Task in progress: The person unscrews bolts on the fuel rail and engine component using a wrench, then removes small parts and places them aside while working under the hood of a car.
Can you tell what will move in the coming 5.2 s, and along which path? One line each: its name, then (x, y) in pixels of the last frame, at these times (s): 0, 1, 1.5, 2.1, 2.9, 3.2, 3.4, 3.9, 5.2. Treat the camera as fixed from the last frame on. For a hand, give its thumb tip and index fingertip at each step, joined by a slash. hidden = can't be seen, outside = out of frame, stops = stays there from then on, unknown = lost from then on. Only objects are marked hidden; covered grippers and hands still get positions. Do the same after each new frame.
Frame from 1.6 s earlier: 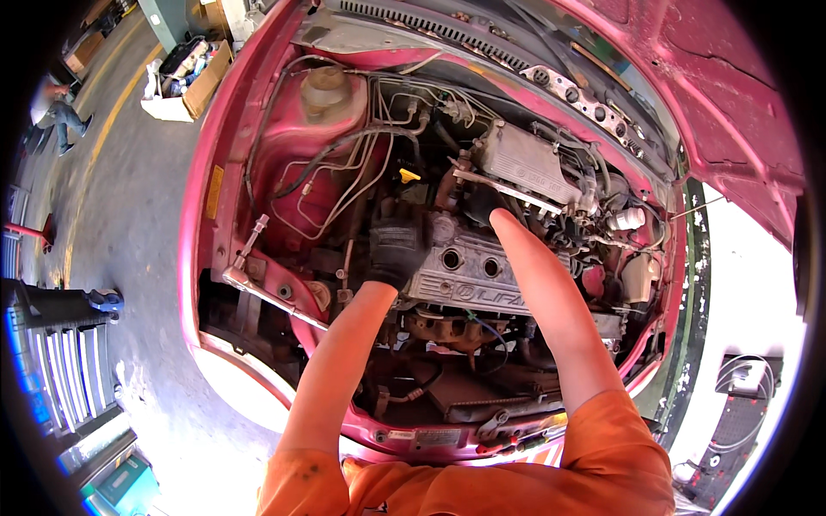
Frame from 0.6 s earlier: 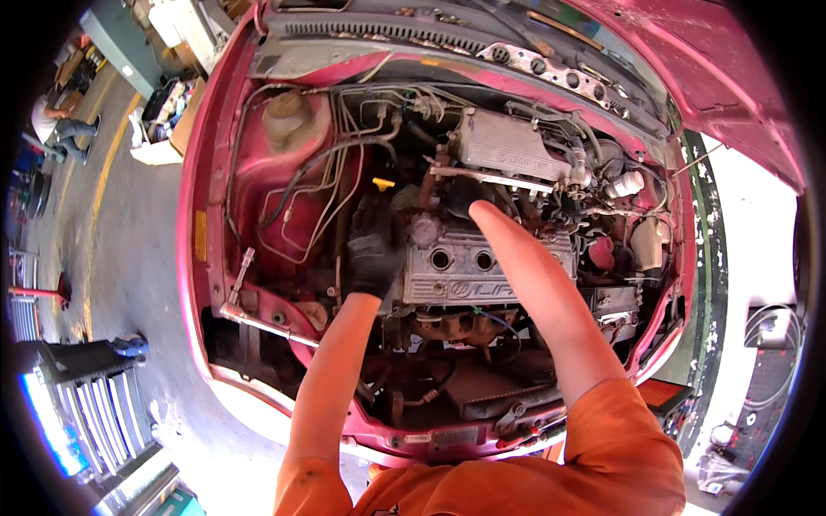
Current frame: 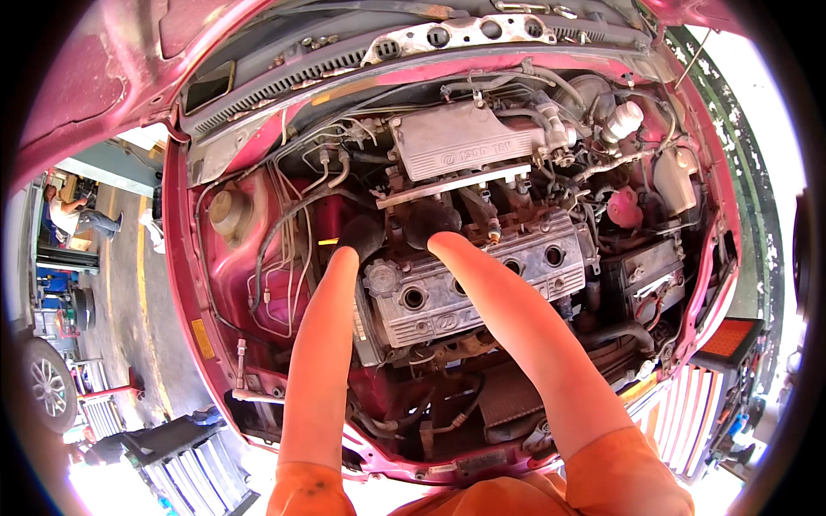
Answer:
left hand: (379, 224)/(381, 210) (381, 228)/(378, 216) (419, 215)/(410, 207) (384, 215)/(382, 213) (373, 216)/(368, 216) (379, 221)/(376, 219) (376, 219)/(372, 218) (380, 220)/(377, 218) (392, 216)/(394, 211)
right hand: (406, 223)/(415, 216) (420, 220)/(424, 213) (548, 232)/(551, 219) (539, 235)/(543, 221) stops

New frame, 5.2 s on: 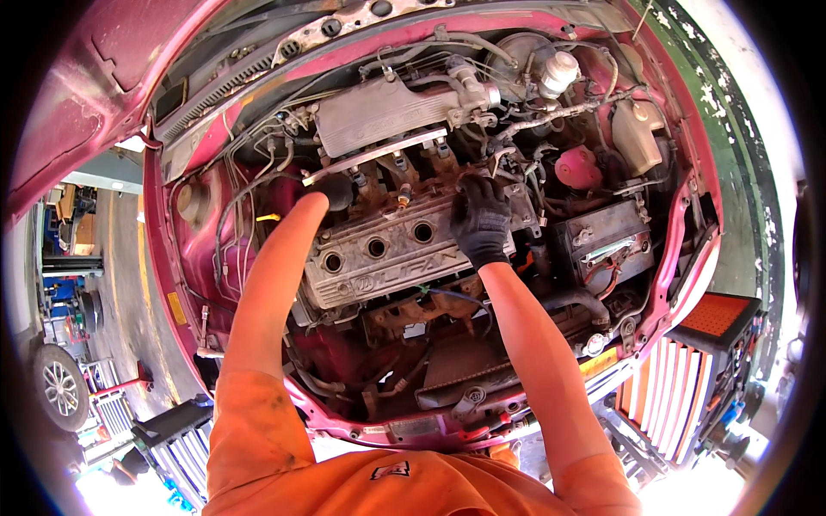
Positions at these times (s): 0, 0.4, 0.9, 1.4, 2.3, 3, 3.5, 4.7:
left hand: (339, 193)/(342, 188) (347, 199)/(347, 200) (349, 211)/(349, 207) (347, 207)/(350, 191) (357, 207)/(361, 195) (362, 211)/(365, 200) unknown
right hand: (462, 198)/(464, 183) (464, 200)/(463, 184) (453, 168)/(445, 162) (454, 200)/(443, 190) (439, 198)/(433, 187) (447, 196)/(434, 188) (448, 210)/(443, 196) (450, 208)/(445, 193)

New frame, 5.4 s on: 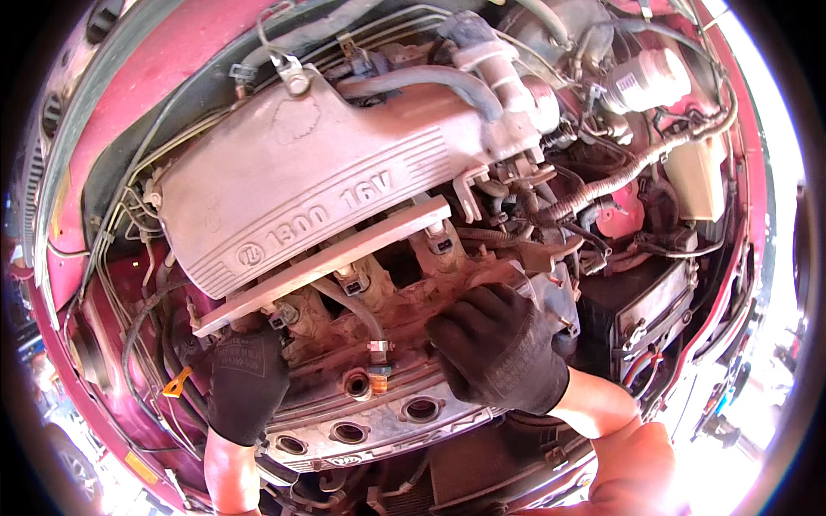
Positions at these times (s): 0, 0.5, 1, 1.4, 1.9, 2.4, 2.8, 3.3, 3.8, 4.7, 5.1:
left hand: (271, 350)/(273, 339) (293, 329)/(285, 318) (283, 298)/(282, 283) (270, 297)/(276, 288) (261, 290)/(259, 282) (267, 289)/(266, 275) (265, 308)/(261, 287) unknown
right hand: (453, 351)/(450, 333) (453, 327)/(448, 317) (455, 294)/(461, 291) (439, 294)/(450, 281) (435, 298)/(445, 275) (443, 298)/(450, 285) (434, 294)/(441, 276) (429, 306)/(440, 281) (451, 300)/(451, 287) (660, 326)/(657, 314) (655, 317)/(652, 315)

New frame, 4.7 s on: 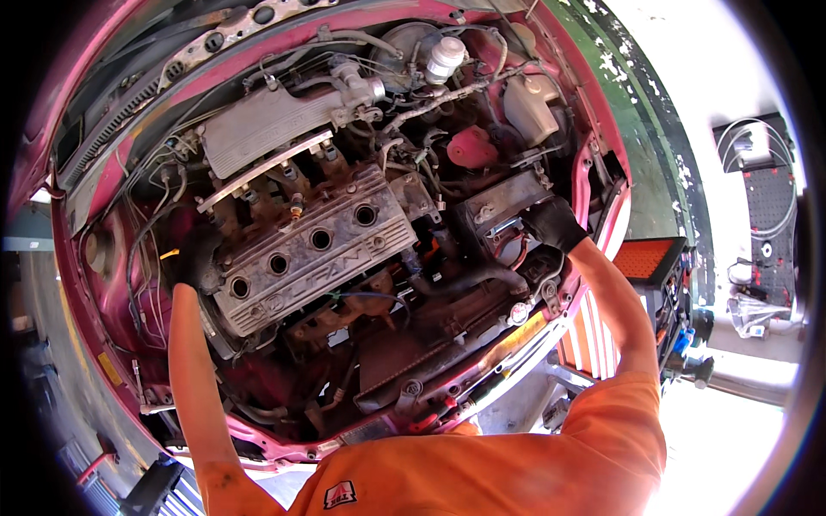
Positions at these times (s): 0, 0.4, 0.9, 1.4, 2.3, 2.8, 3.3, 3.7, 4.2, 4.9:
small silver wrench: hidden hidden hidden (199, 244) hidden hidden hidden hidden hidden (207, 226)
left hand: (216, 239)/(217, 240) (215, 237)/(216, 236) (219, 234)/(219, 234) (219, 254)/(226, 244) (234, 230)/(237, 218) (226, 206)/(223, 193) (212, 199)/(211, 188) (207, 199)/(207, 190) (204, 199)/(204, 194) (221, 205)/(221, 202)
right hand: (531, 222)/(525, 214) (522, 215)/(521, 216) (502, 226)/(498, 222) (191, 225)/(190, 219) (197, 240)/(199, 229) (180, 216)/(174, 198) (173, 206)/(174, 191) (152, 223)/(149, 214) (160, 224)/(165, 217) (200, 192)/(189, 181)

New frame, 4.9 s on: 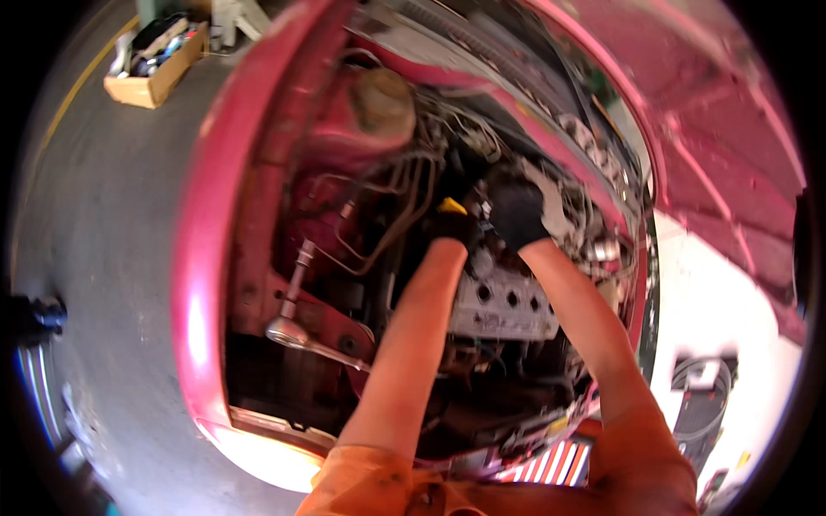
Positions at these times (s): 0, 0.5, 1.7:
left hand: (483, 210)/(467, 204) (434, 216)/(430, 213) (439, 236)/(439, 227)
right hand: (495, 191)/(497, 176) (486, 209)/(488, 202) (486, 226)/(477, 216)

